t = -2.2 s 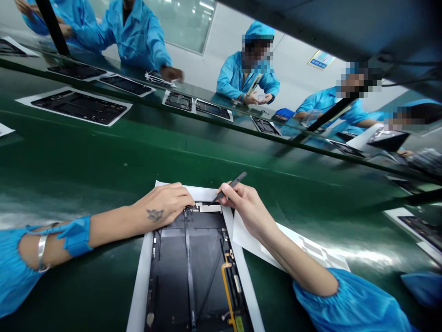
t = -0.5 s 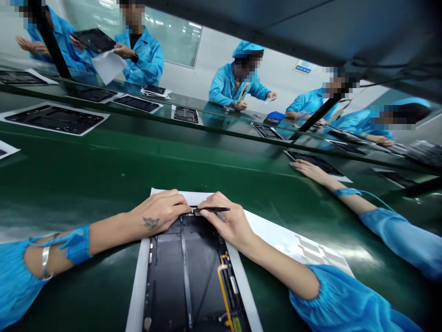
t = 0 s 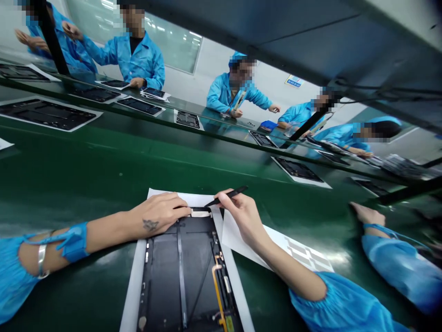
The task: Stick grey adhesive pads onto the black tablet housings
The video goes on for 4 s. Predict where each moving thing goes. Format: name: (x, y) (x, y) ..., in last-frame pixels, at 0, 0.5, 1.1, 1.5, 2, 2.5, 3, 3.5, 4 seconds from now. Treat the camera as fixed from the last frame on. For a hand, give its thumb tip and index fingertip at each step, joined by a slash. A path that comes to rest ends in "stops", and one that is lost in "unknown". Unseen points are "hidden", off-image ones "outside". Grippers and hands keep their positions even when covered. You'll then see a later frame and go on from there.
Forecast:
black tweezers: (227, 196) (231, 198) (229, 199) (232, 196) (198, 208) (196, 212) (213, 222) (202, 219) (230, 191)
black tablet housing on white paper: (186, 275) (186, 275) (186, 275) (186, 275) (186, 275) (186, 275) (186, 275) (186, 275) (184, 258)
left hand: (179, 212)/(190, 214) (179, 214)/(194, 215) (179, 213)/(193, 215) (180, 212)/(194, 213) (176, 210)/(186, 213) (176, 212)/(184, 215) (177, 212)/(185, 215) (177, 207)/(189, 211) (168, 188)/(164, 193)
right hand: (217, 193)/(215, 203) (221, 194)/(218, 204) (219, 196)/(218, 207) (227, 189)/(223, 198) (202, 208)/(198, 214) (205, 211)/(202, 216) (208, 220)/(202, 224) (202, 217)/(190, 219) (223, 184)/(218, 192)

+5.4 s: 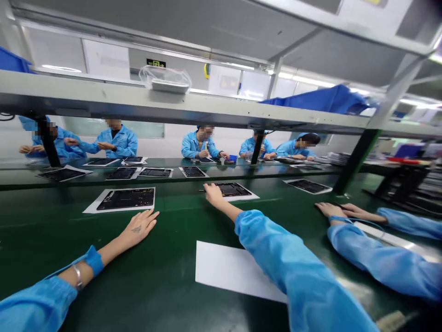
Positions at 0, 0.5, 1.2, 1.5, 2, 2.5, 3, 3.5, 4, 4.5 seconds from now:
black tweezers: (204, 190) (201, 190) (279, 252) (332, 266) (339, 282) (332, 279) (330, 279) (323, 249) (185, 233) (184, 234)
black tablet housing on white paper: (231, 190) (226, 191) (196, 243) (153, 318) (167, 303) (167, 303) (167, 303) outside outside outside
grey adhesive pad: hidden hidden hidden hidden (312, 294) (312, 294) (309, 296) (289, 263) (177, 257) (178, 259)
right hand: (202, 195)/(203, 190) (199, 195)/(201, 190) (277, 223)/(246, 240) (326, 260)/(312, 263) (330, 274)/(325, 286) (319, 271)/(321, 290) (318, 273)/(324, 288) (307, 242)/(298, 247) (176, 229)/(183, 242) (174, 232)/(185, 246)

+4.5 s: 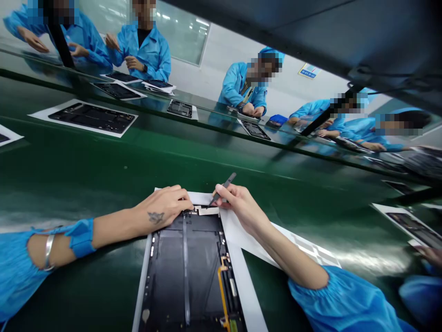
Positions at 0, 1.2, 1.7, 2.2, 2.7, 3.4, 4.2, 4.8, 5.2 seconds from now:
black tweezers: (222, 189) (223, 190) (219, 199) (220, 203) (235, 199) (241, 196) (238, 198) (252, 189) (199, 205)
left hand: (178, 204)/(189, 212) (180, 205)/(196, 210) (180, 205)/(192, 210) (180, 205)/(191, 211) (182, 207)/(192, 212) (180, 208)/(200, 211) (178, 206)/(200, 211) (192, 210)/(213, 210) (181, 208)/(189, 211)
right hand: (214, 184)/(219, 201) (213, 185)/(217, 200) (210, 197)/(207, 206) (208, 201)/(203, 208) (223, 198)/(218, 205) (233, 192)/(228, 201) (229, 194)/(225, 204) (236, 190)/(229, 196) (203, 207)/(201, 212)

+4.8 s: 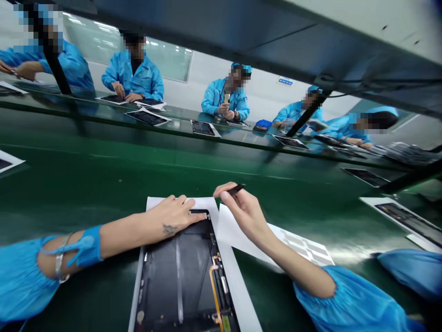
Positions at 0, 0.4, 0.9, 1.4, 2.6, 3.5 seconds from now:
black tweezers: (233, 191) (191, 211) (195, 218) (202, 232) (222, 198) (221, 190)
black tablet housing on white paper: (184, 275) (184, 275) (184, 275) (184, 275) (181, 260) (171, 142)
left hand: (185, 216)/(205, 215) (174, 215)/(183, 218) (175, 217)/(187, 218) (176, 217)/(187, 218) (171, 207)/(174, 205) (158, 137)/(153, 126)
right hand: (220, 193)/(215, 199) (195, 212)/(193, 217) (205, 213)/(202, 218) (205, 230)/(194, 223) (214, 193)/(211, 200) (217, 188)/(213, 192)

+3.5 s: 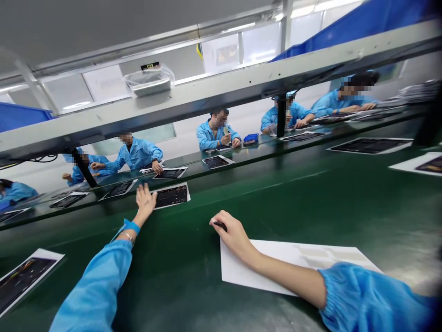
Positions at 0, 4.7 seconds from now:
black tweezers: (220, 225) (216, 242)
black tablet housing on white paper: (171, 196) (94, 222)
left hand: (160, 195)/(155, 188) outside
right hand: (216, 224)/(213, 230) (210, 242)/(211, 248)

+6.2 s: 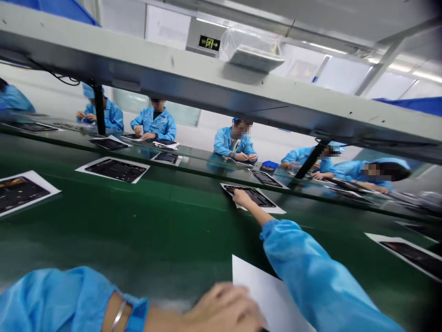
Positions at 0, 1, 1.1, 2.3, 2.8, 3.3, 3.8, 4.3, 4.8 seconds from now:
black tweezers: (233, 196) outside outside (378, 331) outside (413, 321) (266, 251) (231, 238) (229, 237)
black tablet housing on white paper: (251, 196) (156, 304) (162, 300) (162, 300) (162, 300) (162, 300) outside outside outside
grey adhesive pad: hidden hidden hidden outside outside (361, 318) (239, 270) (218, 261) (218, 262)
left hand: (242, 319)/(254, 292) outside outside outside outside outside (194, 250)/(191, 251) (196, 257)/(200, 262) (196, 258)/(200, 263)
right hand: (227, 197)/(229, 193) outside outside (368, 322)/outside (365, 321)/outside (414, 314)/(382, 314) (260, 245)/(250, 251) (222, 233)/(228, 253) (220, 233)/(230, 254)

